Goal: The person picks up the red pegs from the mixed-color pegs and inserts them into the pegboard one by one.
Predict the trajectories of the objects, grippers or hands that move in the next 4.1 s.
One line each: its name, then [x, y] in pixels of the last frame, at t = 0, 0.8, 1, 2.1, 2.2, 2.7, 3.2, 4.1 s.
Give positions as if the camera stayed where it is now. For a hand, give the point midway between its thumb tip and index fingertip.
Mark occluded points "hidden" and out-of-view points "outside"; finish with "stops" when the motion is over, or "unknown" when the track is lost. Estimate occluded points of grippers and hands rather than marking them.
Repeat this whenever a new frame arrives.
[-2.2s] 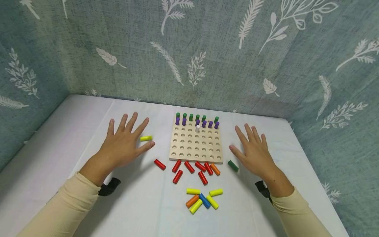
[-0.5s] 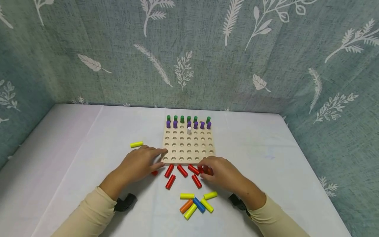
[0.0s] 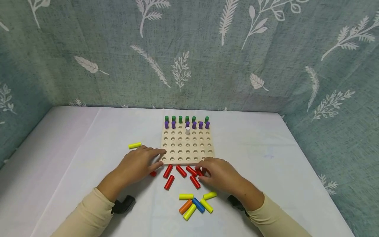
red cylindrical peg: [200, 172] [200, 172] [200, 172] [200, 170] [200, 169] [204, 161] [209, 158] [213, 157]
right hand: [192, 175] [193, 174] [193, 174] [195, 171] [195, 170] [200, 163] [204, 159] [207, 157]

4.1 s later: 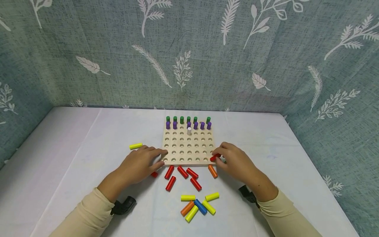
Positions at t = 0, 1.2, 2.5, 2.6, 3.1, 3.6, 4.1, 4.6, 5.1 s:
right hand: [209, 158] [210, 158] [209, 158] [208, 157] [202, 158] [196, 169] [190, 177] [189, 183] [189, 185]

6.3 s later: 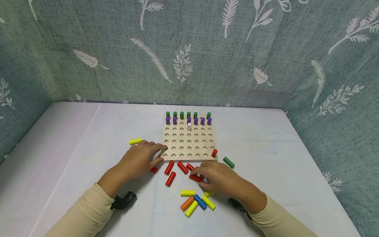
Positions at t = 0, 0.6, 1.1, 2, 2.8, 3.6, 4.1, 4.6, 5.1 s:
red cylindrical peg: [196, 178] [195, 178] [195, 175] [193, 165] [203, 154] stops
right hand: [190, 180] [190, 180] [191, 177] [192, 166] [200, 156] stops

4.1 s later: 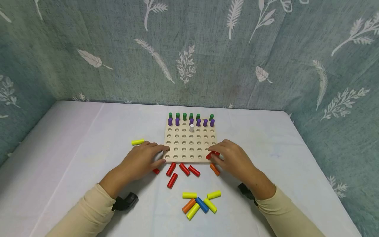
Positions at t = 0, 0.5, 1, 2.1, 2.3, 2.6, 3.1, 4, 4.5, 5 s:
right hand: [204, 154] [203, 157] [203, 156] [192, 169] [191, 171] [191, 172] [192, 175] stops

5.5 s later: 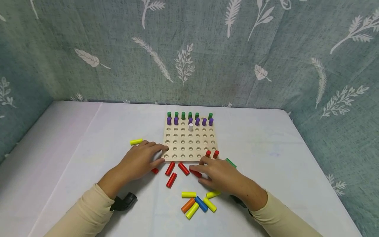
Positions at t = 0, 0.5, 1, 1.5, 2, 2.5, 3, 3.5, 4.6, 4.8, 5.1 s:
red cylindrical peg: [196, 173] [197, 173] [197, 173] [196, 170] [196, 163] [202, 156] stops
right hand: [190, 176] [190, 175] [191, 175] [191, 172] [193, 164] [200, 157] [200, 157] [199, 156] [197, 156] stops

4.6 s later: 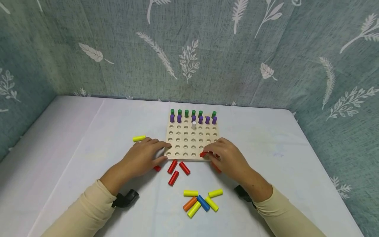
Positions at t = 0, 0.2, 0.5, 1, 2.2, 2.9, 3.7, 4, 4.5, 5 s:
red cylindrical peg: [157, 169] [157, 169] [157, 169] [157, 169] [157, 169] [154, 166] [156, 167] [156, 167] [164, 155] [175, 148]
left hand: [164, 153] [164, 153] [164, 152] [164, 153] [164, 153] [153, 168] [156, 171] [157, 170] [163, 159] [173, 153]
right hand: [200, 155] [199, 155] [199, 155] [201, 153] [210, 153] unknown

